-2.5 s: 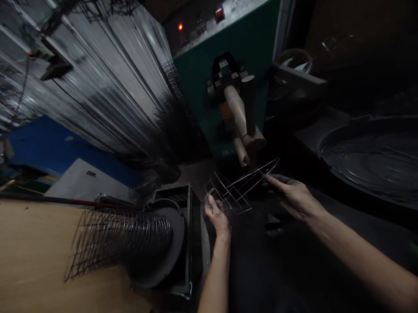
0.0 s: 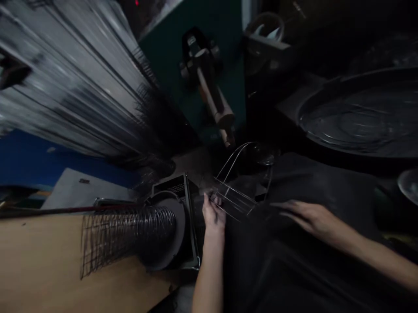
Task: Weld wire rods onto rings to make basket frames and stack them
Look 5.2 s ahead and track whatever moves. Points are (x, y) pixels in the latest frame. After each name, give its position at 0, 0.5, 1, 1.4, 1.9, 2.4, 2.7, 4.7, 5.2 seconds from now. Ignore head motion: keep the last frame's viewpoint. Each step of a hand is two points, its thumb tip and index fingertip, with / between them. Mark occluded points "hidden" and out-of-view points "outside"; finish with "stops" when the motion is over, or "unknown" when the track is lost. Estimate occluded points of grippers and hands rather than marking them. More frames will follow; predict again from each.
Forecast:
wire basket frame with arched handle: (236, 187) (241, 174) (227, 170) (222, 169) (221, 168) (222, 169) (224, 170) hidden hidden
round wire basket frame: hidden hidden hidden hidden hidden hidden hidden (99, 272) (26, 276)
short wire piece: hidden hidden hidden (247, 151) (240, 148) (237, 146) hidden hidden hidden
left hand: (206, 188)/(212, 190) (207, 176)/(214, 178) (199, 177)/(205, 178) (194, 179)/(202, 180) (194, 175)/(202, 177) (194, 170)/(202, 173) (193, 169)/(201, 170) outside/(88, 310) outside/(20, 289)

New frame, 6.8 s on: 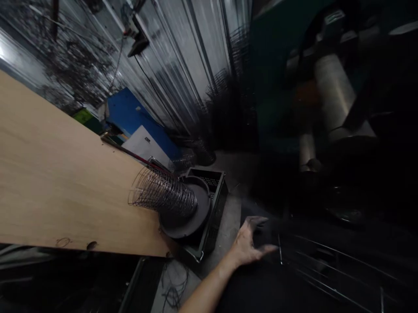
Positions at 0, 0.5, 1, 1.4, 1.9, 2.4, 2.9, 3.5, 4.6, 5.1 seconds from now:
round wire basket frame: (333, 270) (333, 270) (333, 270) (342, 268) (331, 212) (326, 190) (329, 187) (325, 190) (334, 191) (331, 193)
curved wire rod: hidden hidden outside (370, 214) (344, 170) (319, 171) (315, 170) hidden hidden hidden
left hand: (281, 252)/(269, 218) (387, 286)/(397, 248) (364, 265)/(373, 270) (321, 265)/(302, 217) (326, 215)/(301, 176) (322, 202)/(297, 164) (323, 195)/(299, 154) (320, 193)/(302, 155) (319, 190)/(305, 153) (267, 198)/(247, 178)

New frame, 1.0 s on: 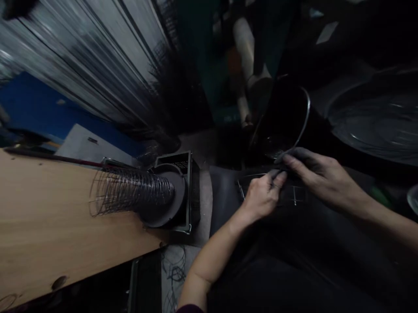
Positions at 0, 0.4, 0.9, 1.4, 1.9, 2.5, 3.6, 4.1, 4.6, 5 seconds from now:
round wire basket frame: (274, 189) (275, 184) (263, 150) (257, 136) (258, 132) (256, 135) stops
curved wire rod: (306, 122) (281, 143) (264, 118) (251, 123) (249, 125) hidden hidden hidden hidden hidden
left hand: (280, 172)/(286, 174) (265, 189)/(248, 161) (261, 154)/(241, 130) (257, 146)/(236, 122) (256, 140)/(235, 113) (254, 139)/(237, 113) (253, 138)/(239, 111) (225, 158)/(207, 148) (222, 174)/(213, 168) (336, 158)/(339, 139)
right hand: (287, 149)/(279, 157) (273, 146)/(269, 144) (259, 113)/(255, 115) (255, 113)/(258, 109) (251, 111)/(258, 110) (248, 109)/(255, 109) unknown

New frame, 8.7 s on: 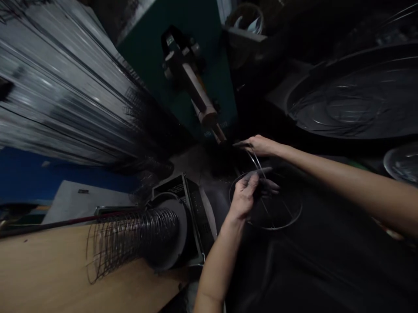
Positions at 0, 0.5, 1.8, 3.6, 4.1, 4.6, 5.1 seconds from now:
round wire basket frame: (266, 198) (264, 200) (246, 167) (234, 156) (230, 156) (256, 194) (256, 197)
curved wire rod: (251, 156) (241, 165) (240, 128) hidden hidden (251, 140) (243, 157)
curved wire rod: (257, 159) (256, 167) (233, 133) (223, 143) (222, 145) (241, 139) (236, 163)
left hand: (259, 174)/(270, 171) (246, 181)/(248, 184) (239, 173)/(222, 161) unknown
right hand: (243, 149)/(234, 148) (254, 159)/(248, 154) (228, 139)/(233, 138) (215, 123)/(224, 125) (216, 125)/(220, 125) (245, 153)/(252, 153) (245, 181)/(250, 173)

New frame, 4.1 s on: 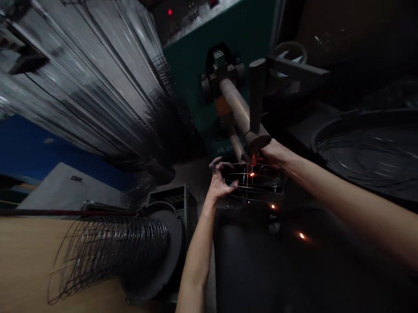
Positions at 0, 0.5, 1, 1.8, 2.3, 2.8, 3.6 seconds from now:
round wire basket frame: (255, 181) (282, 236) (283, 241) (284, 241) outside outside outside
curved wire rod: hidden (287, 171) (275, 188) (276, 205) (271, 197) (286, 200) (278, 198)
curved wire rod: (248, 167) (273, 165) (265, 192) (260, 203) (271, 197) (286, 201) (278, 199)
left hand: (241, 182)/(223, 161) (275, 259)/(277, 236) (294, 231)/(288, 222) (296, 255)/(294, 267) (238, 230)/(238, 238) (256, 211)/(257, 210) (259, 206)/(266, 196)
right hand: (246, 144)/(252, 146) (283, 185)/(288, 186) (278, 218)/(282, 209) (287, 190)/(278, 168) (292, 201)/(285, 194) (317, 214)/(309, 209) (309, 208)/(283, 193)

